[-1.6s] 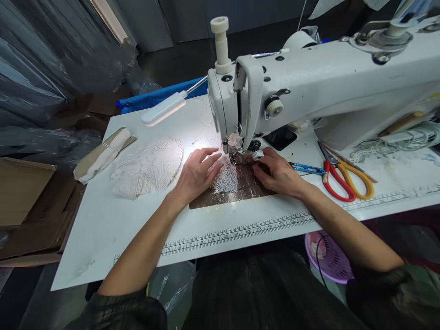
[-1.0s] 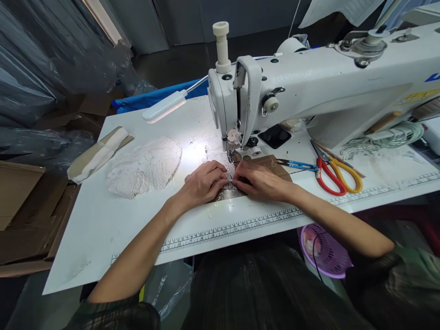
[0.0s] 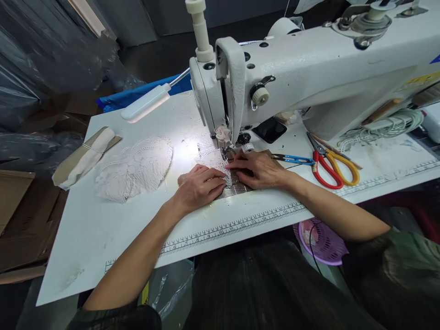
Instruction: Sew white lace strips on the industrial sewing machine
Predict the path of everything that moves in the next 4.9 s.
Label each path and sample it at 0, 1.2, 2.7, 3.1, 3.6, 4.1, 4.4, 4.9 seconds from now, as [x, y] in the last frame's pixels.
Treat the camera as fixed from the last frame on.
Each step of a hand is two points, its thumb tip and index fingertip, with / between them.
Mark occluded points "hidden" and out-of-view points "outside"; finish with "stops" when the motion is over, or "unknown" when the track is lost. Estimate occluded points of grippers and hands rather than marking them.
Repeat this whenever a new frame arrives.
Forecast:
white lace piece: [217, 167] [214, 159] [208, 149] [207, 149] [211, 144] [208, 148] stops
white lace piece: hidden hidden hidden hidden hidden [161, 171] [224, 181] [248, 206]
left hand: [224, 184]/[226, 185] [222, 187]/[227, 181] [228, 178]/[222, 158] [226, 178]/[222, 154] [219, 174]/[206, 150] [144, 169]/[150, 176] [220, 207]/[224, 203] [227, 222]/[237, 214]
right hand: [238, 174]/[227, 167] [234, 170]/[226, 164] [238, 149]/[239, 160] [241, 157]/[238, 161] [241, 170]/[234, 159] [240, 173]/[234, 163] [219, 213]/[210, 208] [248, 187]/[241, 193]

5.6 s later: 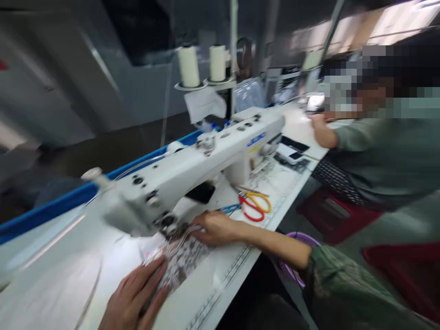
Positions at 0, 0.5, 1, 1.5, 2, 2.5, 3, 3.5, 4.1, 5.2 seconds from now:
white lace piece: [180, 258] [165, 245] [172, 242] [172, 242] [172, 242] [203, 239] [196, 246] [177, 269] [178, 276] [180, 276]
round stitch-length dial: [253, 163] [253, 163] [260, 149] [263, 150] [269, 149] [269, 149] [269, 149] hidden hidden hidden
left hand: [160, 287]/[172, 264] [224, 241]/[243, 215] [259, 182]/[265, 175] [262, 184]/[264, 173] [258, 199]/[263, 180] [177, 271]/[184, 252] [166, 291]/[171, 274] [155, 290]/[149, 259] [157, 283]/[148, 261] [156, 288]/[148, 263]
right hand: [194, 238]/[194, 232] [278, 153]/[277, 151] [266, 140]/[269, 144] [268, 140]/[268, 143] [267, 154]/[277, 151] [215, 214]/[210, 209] [199, 234]/[203, 233] [155, 265]/[157, 252] [183, 257]/[170, 258] [190, 270]/[175, 275]

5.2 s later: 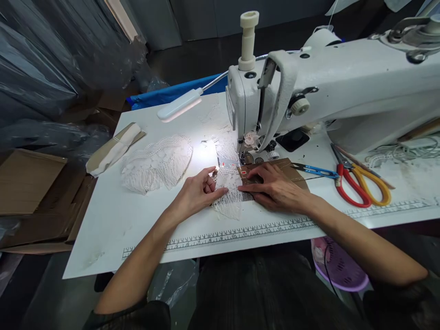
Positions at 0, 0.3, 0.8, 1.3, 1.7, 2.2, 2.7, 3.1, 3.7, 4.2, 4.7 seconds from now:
white lace piece: [229, 192] [228, 191] [230, 192] [233, 187] [234, 184] [238, 183] [238, 183] [238, 180] [236, 172] [234, 168] [236, 173]
left hand: [227, 190]/[219, 169] [226, 180]/[223, 170] [237, 192]/[238, 176] [238, 180]/[241, 167] [241, 181]/[244, 164] [242, 181]/[244, 166] [241, 184]/[244, 177] [243, 180]/[242, 169] [239, 174]/[236, 160] [240, 184]/[239, 185] [237, 174]/[237, 174]
right hand: [252, 196]/[238, 191] [253, 195]/[238, 191] [253, 194]/[237, 188] [252, 186]/[241, 181] [253, 186]/[242, 180] [253, 186]/[242, 180] [253, 186]/[241, 179] [252, 181]/[241, 170] [263, 170]/[254, 162] [262, 173]/[252, 167] [251, 179]/[245, 174]

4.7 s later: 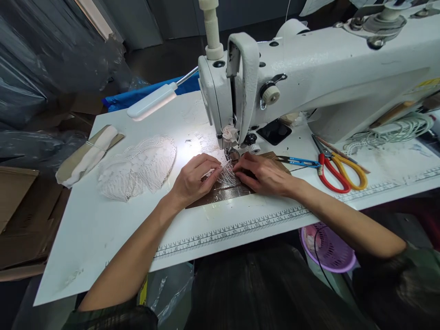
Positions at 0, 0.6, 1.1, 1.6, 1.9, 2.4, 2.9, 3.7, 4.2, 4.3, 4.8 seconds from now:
white lace piece: [224, 171] [223, 165] [222, 165] [220, 162] [218, 160] stops
left hand: [222, 172]/[222, 172] [228, 182]/[228, 183] [226, 182]/[227, 186] [232, 194]/[227, 189] [229, 192]/[229, 184] [230, 189]/[229, 180] [231, 189]/[229, 178] [231, 191]/[227, 179] [231, 191]/[226, 181] [231, 191]/[226, 180] [231, 190]/[229, 178]
right hand: [237, 176]/[231, 172] [243, 174]/[234, 174] [243, 174]/[230, 170] [241, 177]/[229, 175] [240, 175]/[228, 170] [236, 173]/[233, 167] [261, 171]/[263, 178] [240, 162]/[241, 165] [285, 248]/[294, 243] [264, 191]/[262, 193] [245, 181]/[231, 175]

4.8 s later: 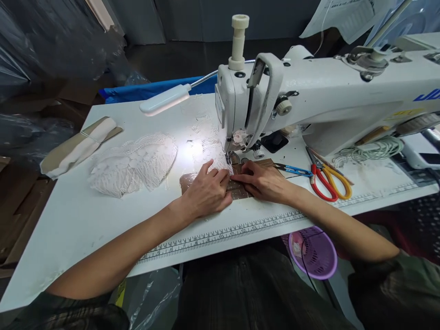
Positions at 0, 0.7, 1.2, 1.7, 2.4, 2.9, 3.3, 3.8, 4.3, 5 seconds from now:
white lace piece: [206, 126] [206, 126] [206, 126] [206, 126] [188, 127] [171, 127] [161, 144] [176, 140] [169, 145] [167, 149]
white lace piece: [219, 161] [215, 152] [214, 148] [212, 146] [208, 149] [208, 149] [208, 149] hidden hidden hidden
left hand: [231, 192]/[229, 181] [231, 188]/[227, 170] [232, 188]/[228, 164] [232, 186]/[225, 159] unknown
right hand: [244, 185]/[230, 178] [243, 176]/[229, 169] [244, 158]/[249, 172] [248, 163]/[250, 165] [245, 164]/[246, 172] [206, 196]/[190, 182] [177, 159]/[178, 156] [193, 140]/[196, 143] [189, 149]/[187, 147] [194, 162]/[193, 159]

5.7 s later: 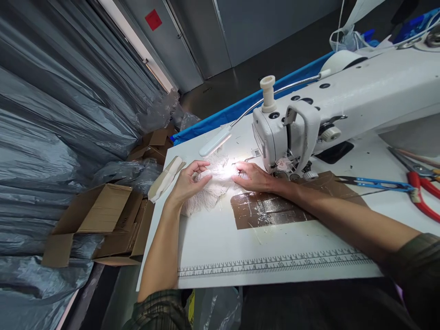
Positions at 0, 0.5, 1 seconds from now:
left hand: [211, 177]/[209, 166] [209, 176]/[210, 180] [205, 176]/[206, 183]
right hand: [235, 178]/[242, 177] [242, 168]/[239, 163] [242, 166]/[239, 163]

